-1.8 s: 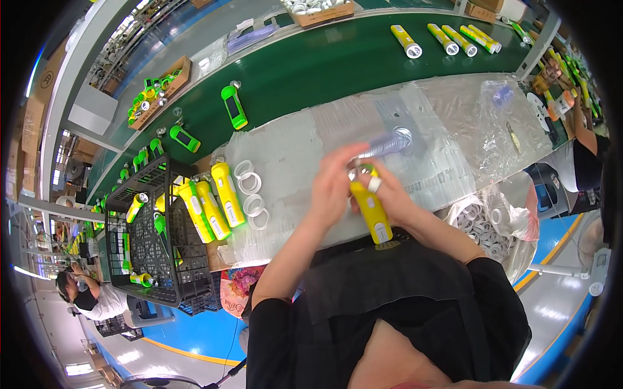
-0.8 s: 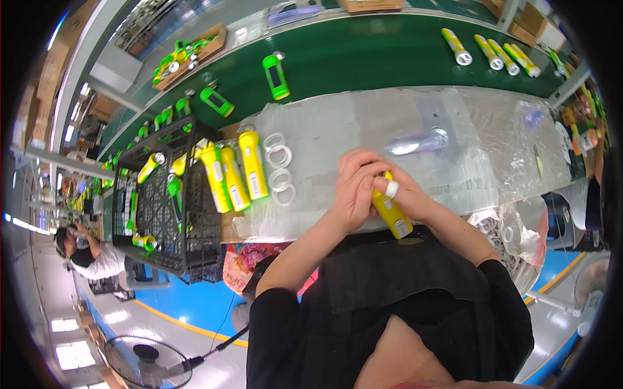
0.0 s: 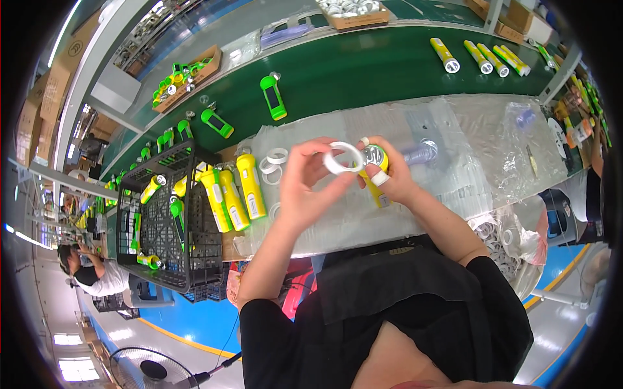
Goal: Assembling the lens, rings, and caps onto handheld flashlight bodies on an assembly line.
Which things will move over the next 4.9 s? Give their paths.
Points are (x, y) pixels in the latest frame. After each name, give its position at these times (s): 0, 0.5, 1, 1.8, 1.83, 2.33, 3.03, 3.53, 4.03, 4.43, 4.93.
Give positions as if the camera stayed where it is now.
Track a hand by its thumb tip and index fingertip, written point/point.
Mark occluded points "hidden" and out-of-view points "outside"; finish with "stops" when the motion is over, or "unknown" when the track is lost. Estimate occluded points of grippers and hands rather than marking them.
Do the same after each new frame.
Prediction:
yellow and green flashlight: (376, 181) (379, 187) (389, 187) (391, 189) (391, 189) (389, 187) (396, 196) (397, 55) (458, 54) stops
yellow and green flashlight: (273, 97) (273, 97) (273, 97) (273, 97) (273, 97) (273, 97) (273, 97) (289, 83) (362, 112) (385, 208) (384, 224)
white plastic ring: (344, 159) (361, 152) (392, 156) (393, 147) (395, 149) (393, 147) (425, 158) (425, 59) (465, 67) stops
left hand: (348, 173)/(333, 144) (364, 174)/(362, 153) (397, 178)/(391, 154) (403, 165)/(396, 148) (405, 165)/(397, 148) (403, 166)/(394, 147) (392, 233)/(400, 164) (326, 92)/(302, 69) (367, 132)/(342, 98) (344, 133)/(380, 138) (379, 198)/(388, 179)
right hand: (362, 166)/(358, 146) (364, 166)/(356, 143) (403, 169)/(393, 149) (398, 157)/(411, 135) (400, 161)/(410, 136) (391, 160)/(404, 130) (423, 173)/(412, 144) (419, 52)/(425, 49) (368, 89)/(363, 100) (376, 185)/(363, 176) (366, 194)/(355, 190)

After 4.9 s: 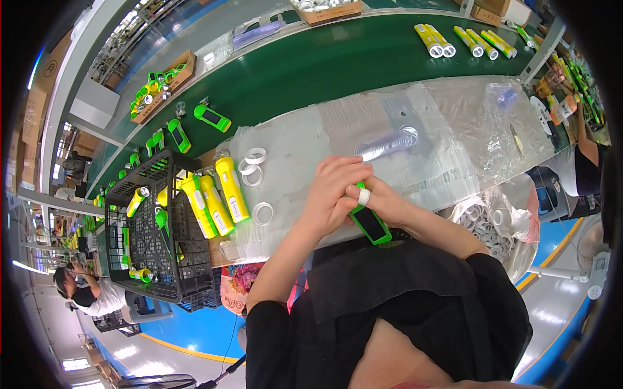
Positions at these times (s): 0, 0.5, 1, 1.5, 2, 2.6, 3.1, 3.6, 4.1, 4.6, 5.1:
yellow and green flashlight: (367, 216) (401, 192) (375, 207) (347, 168) (349, 172) (359, 173) (371, 172) (373, 177) (375, 178) (369, 198) (357, 49)
yellow and green flashlight: (212, 118) (212, 118) (212, 118) (212, 118) (212, 118) (212, 118) (212, 118) (212, 118) (212, 118) (212, 118) (222, 95)
white plastic ring: (262, 213) (262, 213) (262, 213) (283, 189) (326, 143) (344, 149) (373, 143) (375, 135) (381, 143) (390, 144) (384, 43)
left hand: (360, 189)/(369, 169) (364, 161)/(356, 134) (350, 192)/(360, 166) (295, 202)/(283, 170) (337, 162)/(316, 146) (352, 172)/(348, 144) (383, 162)/(368, 142) (384, 153)/(374, 133) (384, 155)/(373, 135) (387, 195)/(390, 159) (284, 97)/(260, 81)
right hand: (347, 187)/(336, 183) (396, 157)/(379, 154) (353, 192)/(342, 176) (347, 149)/(335, 133) (335, 157)/(329, 138) (364, 148)/(350, 113) (391, 153)/(378, 135) (373, 140)/(389, 116) (379, 152)/(385, 125) (391, 146)/(379, 125) (380, 41)/(385, 38)

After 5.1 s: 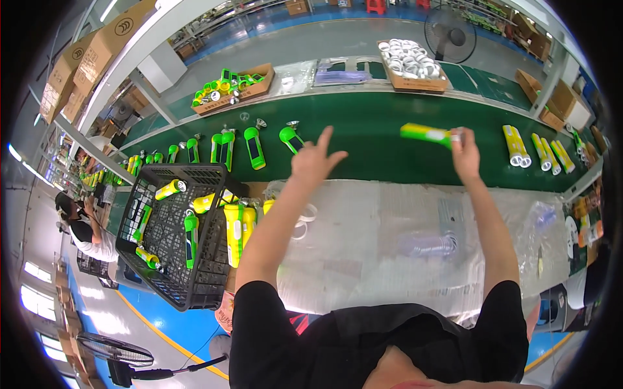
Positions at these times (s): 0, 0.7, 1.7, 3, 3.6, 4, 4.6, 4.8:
yellow and green flashlight: (430, 135) (494, 140) stops
yellow and green flashlight: (294, 143) (412, 251) (409, 316) (387, 271) (388, 268) (389, 272) (400, 286) (401, 286)
white plastic ring: (457, 139) (498, 154) stops
white plastic ring: (307, 212) (307, 212) (307, 212) hidden (376, 232) (380, 237) (406, 243) (411, 248)
left hand: (348, 160)/(330, 133) (395, 271)/(406, 250) (403, 246)/(406, 225) (330, 212)/(315, 182) (374, 242)/(371, 217) (378, 259)/(384, 235) (401, 263)/(409, 238) (408, 264)/(410, 241)
right hand: (453, 133)/(458, 130) (405, 213)/(400, 211) (414, 269)/(405, 259) (385, 241)/(384, 226) (376, 242)/(376, 224) (379, 242)/(375, 220) (411, 250)/(415, 227) (416, 259)/(420, 242)

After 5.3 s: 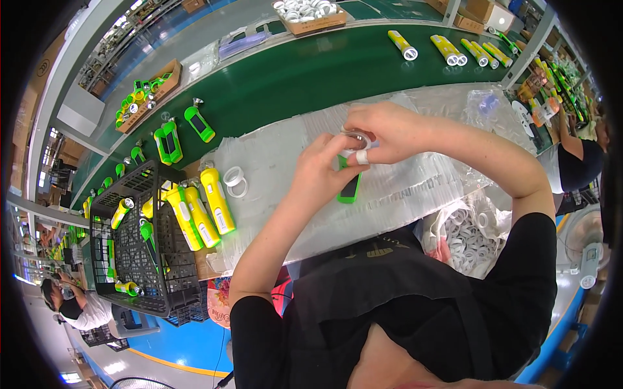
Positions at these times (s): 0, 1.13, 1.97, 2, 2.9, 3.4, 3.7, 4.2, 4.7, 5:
yellow and green flashlight: (349, 180) (345, 190) (349, 195) (349, 195) (324, 219) (372, 49) (424, 56) stops
yellow and green flashlight: (200, 124) (200, 124) (200, 124) (200, 124) (200, 124) (210, 111) (244, 97) (333, 208) (342, 231) (368, 217)
white plastic ring: (356, 142) (348, 146) (351, 152) (351, 151) (319, 217) (371, 61) (430, 68) stops
left hand: (363, 168)/(357, 145) (363, 159)/(357, 141) (361, 164)/(353, 143) (361, 163)/(353, 142) (357, 222)/(350, 208) (238, 118)/(227, 113) (260, 110)/(256, 103) (300, 142)/(296, 127) (332, 190)/(346, 183) (352, 186)/(355, 164)
right hand: (361, 161)/(362, 141) (361, 150)/(368, 125) (348, 154)/(366, 131) (350, 154)/(367, 131) (349, 239)/(313, 221) (385, 60)/(371, 49) (348, 79)/(343, 76) (330, 174)/(316, 176) (330, 198)/(319, 187) (352, 191)/(341, 178)

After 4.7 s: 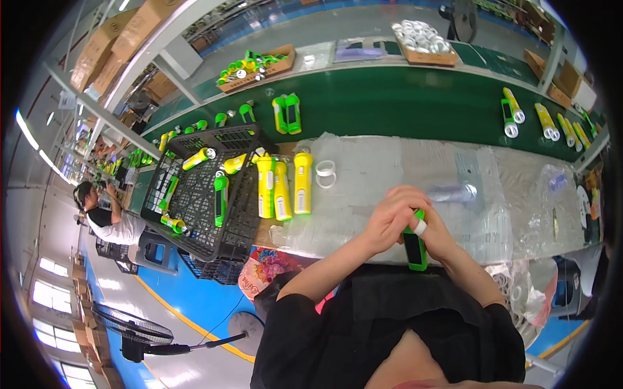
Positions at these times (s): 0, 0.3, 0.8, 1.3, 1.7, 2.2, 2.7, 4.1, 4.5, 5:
yellow and green flashlight: (414, 238) (432, 238) (452, 240) (434, 235) (412, 189) (404, 189) (406, 195) (422, 198) stops
white plastic ring: (325, 168) (325, 168) (325, 168) (325, 168) (344, 161) (371, 150) (396, 166) (445, 167) (439, 165) (452, 180)
left hand: (411, 206)/(423, 204) (426, 210)/(434, 192) (426, 199)/(427, 174) (416, 216)/(427, 200) (364, 167)/(354, 143) (371, 167)/(368, 157) (401, 190)/(402, 166) (444, 191)/(440, 171) (439, 183)/(433, 164) (436, 223)/(438, 168)
right hand: (406, 213)/(397, 202) (424, 214)/(418, 201) (452, 215)/(442, 207) (416, 215)/(408, 204) (406, 175)/(399, 161) (395, 176)/(394, 161) (402, 174)/(397, 160) (438, 180)/(451, 164) (434, 179)/(442, 161) (447, 188)/(445, 168)

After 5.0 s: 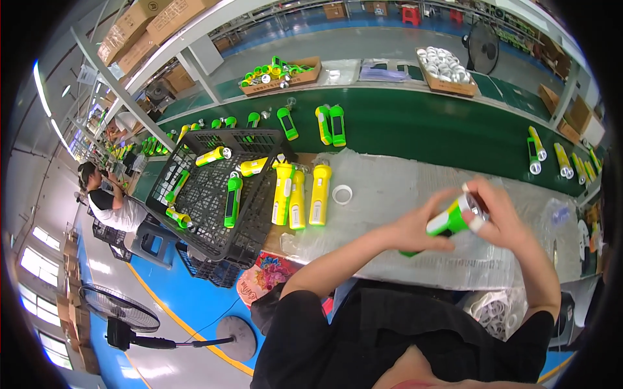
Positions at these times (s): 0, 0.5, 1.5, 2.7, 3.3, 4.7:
yellow and green flashlight: (443, 224) (434, 138) (511, 140) stops
yellow and green flashlight: (338, 125) (338, 125) (430, 244) (462, 266) (439, 263) (424, 224)
white plastic ring: (470, 206) (461, 141) (516, 152) stops
white plastic ring: (342, 194) (342, 194) (342, 194) (342, 194) (342, 194) (423, 191)
left hand: (448, 247)/(455, 195) (402, 146)/(394, 121) (422, 190)/(416, 166) (441, 227)/(444, 202) (434, 237)/(447, 222) (421, 211)/(425, 191)
right hand: (463, 214)/(463, 196) (461, 131)/(462, 130) (435, 213)/(422, 207) (473, 241)/(462, 231) (433, 237)/(425, 227) (423, 201)/(419, 186)

